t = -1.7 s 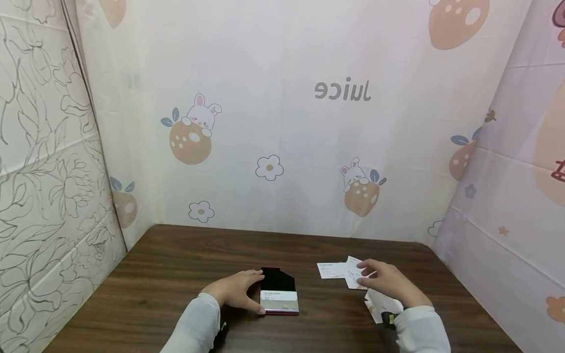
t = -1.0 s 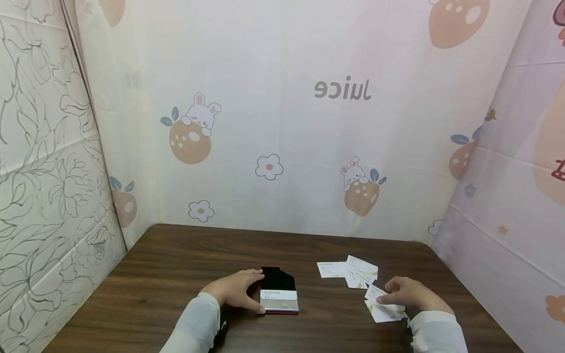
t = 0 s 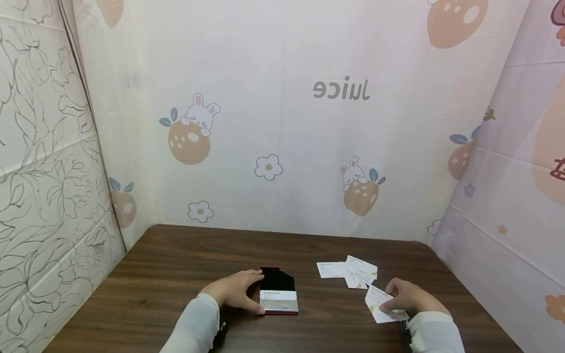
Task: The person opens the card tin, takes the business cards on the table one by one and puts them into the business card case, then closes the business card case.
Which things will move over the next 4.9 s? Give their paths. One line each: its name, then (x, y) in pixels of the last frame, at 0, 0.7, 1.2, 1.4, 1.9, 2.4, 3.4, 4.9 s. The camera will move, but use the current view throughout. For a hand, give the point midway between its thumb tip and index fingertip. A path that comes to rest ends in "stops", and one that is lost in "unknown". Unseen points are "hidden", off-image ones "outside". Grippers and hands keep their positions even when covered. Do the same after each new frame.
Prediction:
white business card: (382, 298) (383, 295) (381, 294) (377, 290) (364, 286) (348, 284) (284, 280) (278, 290)
right hand: (395, 303) (397, 296) (395, 291) (392, 287) (378, 281) (362, 277) (301, 276) (296, 286)

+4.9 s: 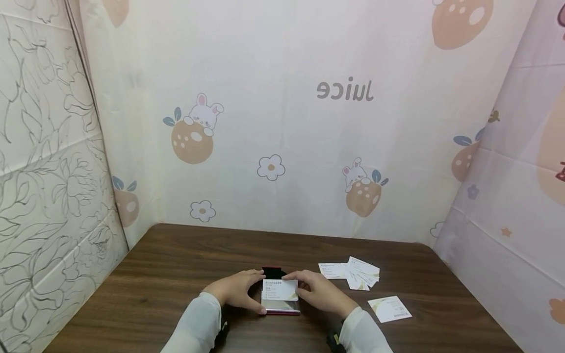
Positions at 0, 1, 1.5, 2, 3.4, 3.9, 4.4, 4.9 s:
right hand: (297, 286) (297, 298) (300, 297) (320, 279) (377, 269) (378, 267) (376, 271) (377, 272)

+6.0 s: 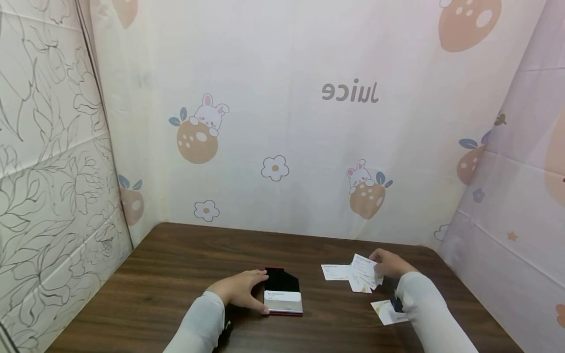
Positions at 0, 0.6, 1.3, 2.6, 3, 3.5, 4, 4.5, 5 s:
white business card: (365, 266) (364, 265) (339, 268) (284, 287) (282, 290) (281, 294) stops
right hand: (384, 268) (383, 263) (355, 263) (298, 280) (295, 286) (294, 294) (294, 298) stops

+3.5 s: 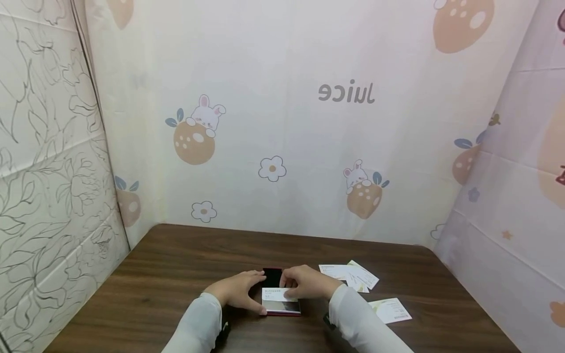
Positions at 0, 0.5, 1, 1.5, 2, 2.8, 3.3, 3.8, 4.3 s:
right hand: (291, 295) (291, 298) (290, 299) (289, 299) (288, 298) (337, 269) (362, 268) (371, 275) (370, 276)

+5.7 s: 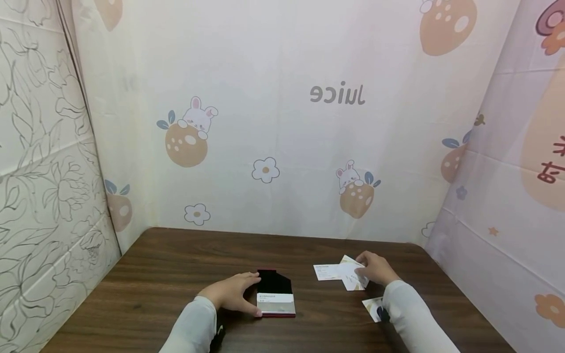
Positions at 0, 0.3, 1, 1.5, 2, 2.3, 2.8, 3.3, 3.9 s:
white business card: (354, 271) (354, 269) (348, 268) (327, 269) (296, 278) (283, 285) (276, 290) stops
right hand: (367, 269) (369, 266) (362, 263) (339, 261) (307, 270) (294, 276) (286, 281) (285, 281) (285, 287)

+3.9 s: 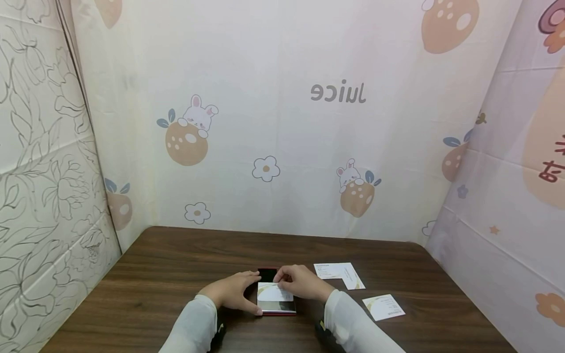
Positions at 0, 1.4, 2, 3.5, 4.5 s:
right hand: (285, 286) (284, 298) (294, 290) (358, 279) (362, 279)

